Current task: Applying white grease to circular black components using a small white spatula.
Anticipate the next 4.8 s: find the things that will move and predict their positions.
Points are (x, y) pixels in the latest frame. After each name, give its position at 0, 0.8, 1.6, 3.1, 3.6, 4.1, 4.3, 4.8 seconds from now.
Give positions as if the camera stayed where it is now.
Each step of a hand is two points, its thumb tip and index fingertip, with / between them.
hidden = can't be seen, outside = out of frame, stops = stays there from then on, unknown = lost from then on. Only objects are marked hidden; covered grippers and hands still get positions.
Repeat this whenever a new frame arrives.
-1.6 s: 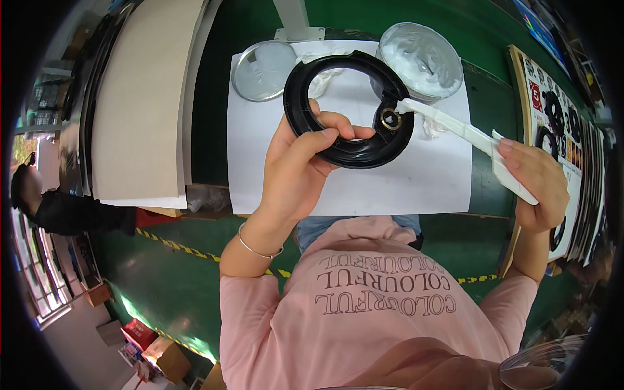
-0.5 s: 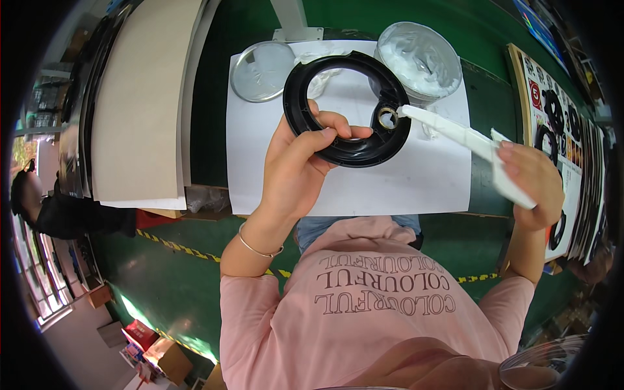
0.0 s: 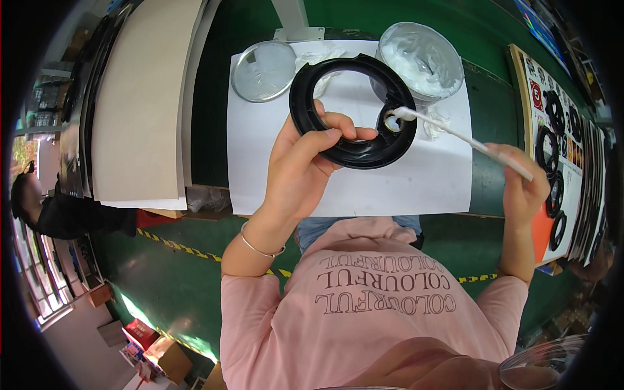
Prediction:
black plastic ring with bearing: (353, 112) (354, 113) (355, 113) (329, 123) (331, 117) (340, 121) stops
white spatula: (470, 142) (461, 167) (477, 152) (470, 109) (501, 132) (459, 165) (457, 163) (452, 159)
left hand: (333, 133)/(326, 111) (334, 137)/(327, 119) (341, 145)/(332, 122) (313, 160)/(296, 140) (332, 158)/(310, 148) (345, 163)/(325, 153) (346, 162)/(327, 150) (349, 162)/(332, 158)
right hand: (509, 164)/(507, 146) (484, 200)/(483, 193) (509, 183)/(507, 167) (486, 141)/(478, 128) (524, 166)/(524, 150) (494, 190)/(490, 177) (491, 189)/(486, 176) (490, 183)/(484, 169)

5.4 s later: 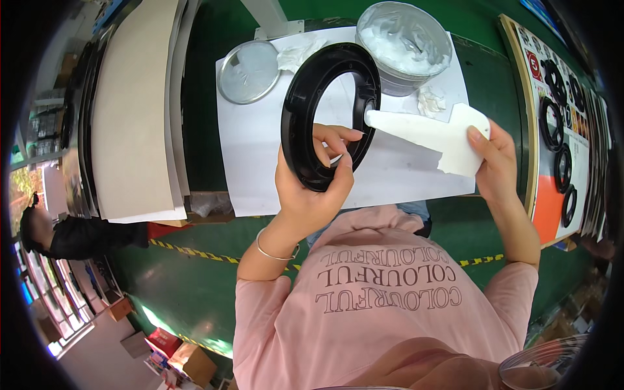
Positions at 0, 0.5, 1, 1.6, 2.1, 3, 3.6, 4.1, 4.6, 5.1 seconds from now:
black plastic ring with bearing: (331, 116) (324, 111) (324, 112) (334, 111) (344, 112) (350, 108) (344, 110) (325, 111) (312, 106) (315, 112)
white spatula: (436, 136) (459, 128) (460, 102) (488, 136) (471, 141) (481, 157) (472, 154) (482, 86) (482, 124) (478, 115)
left hand: (347, 157)/(328, 151) (332, 146)/(308, 146) (311, 134)/(302, 126) (358, 178)/(324, 139) (357, 172)/(334, 147) (360, 172)/(333, 143) (362, 175)/(328, 140) (342, 165)/(305, 130) (328, 154)/(288, 124) (331, 162)/(288, 128)
right hand: (472, 129)/(459, 118) (495, 141)/(491, 126) (483, 134)/(477, 124) (528, 141)/(522, 123) (505, 147)/(503, 128) (509, 178)/(510, 166) (502, 173)/(504, 161) (507, 125)/(504, 109) (492, 163)/(496, 148) (510, 130)/(498, 116)

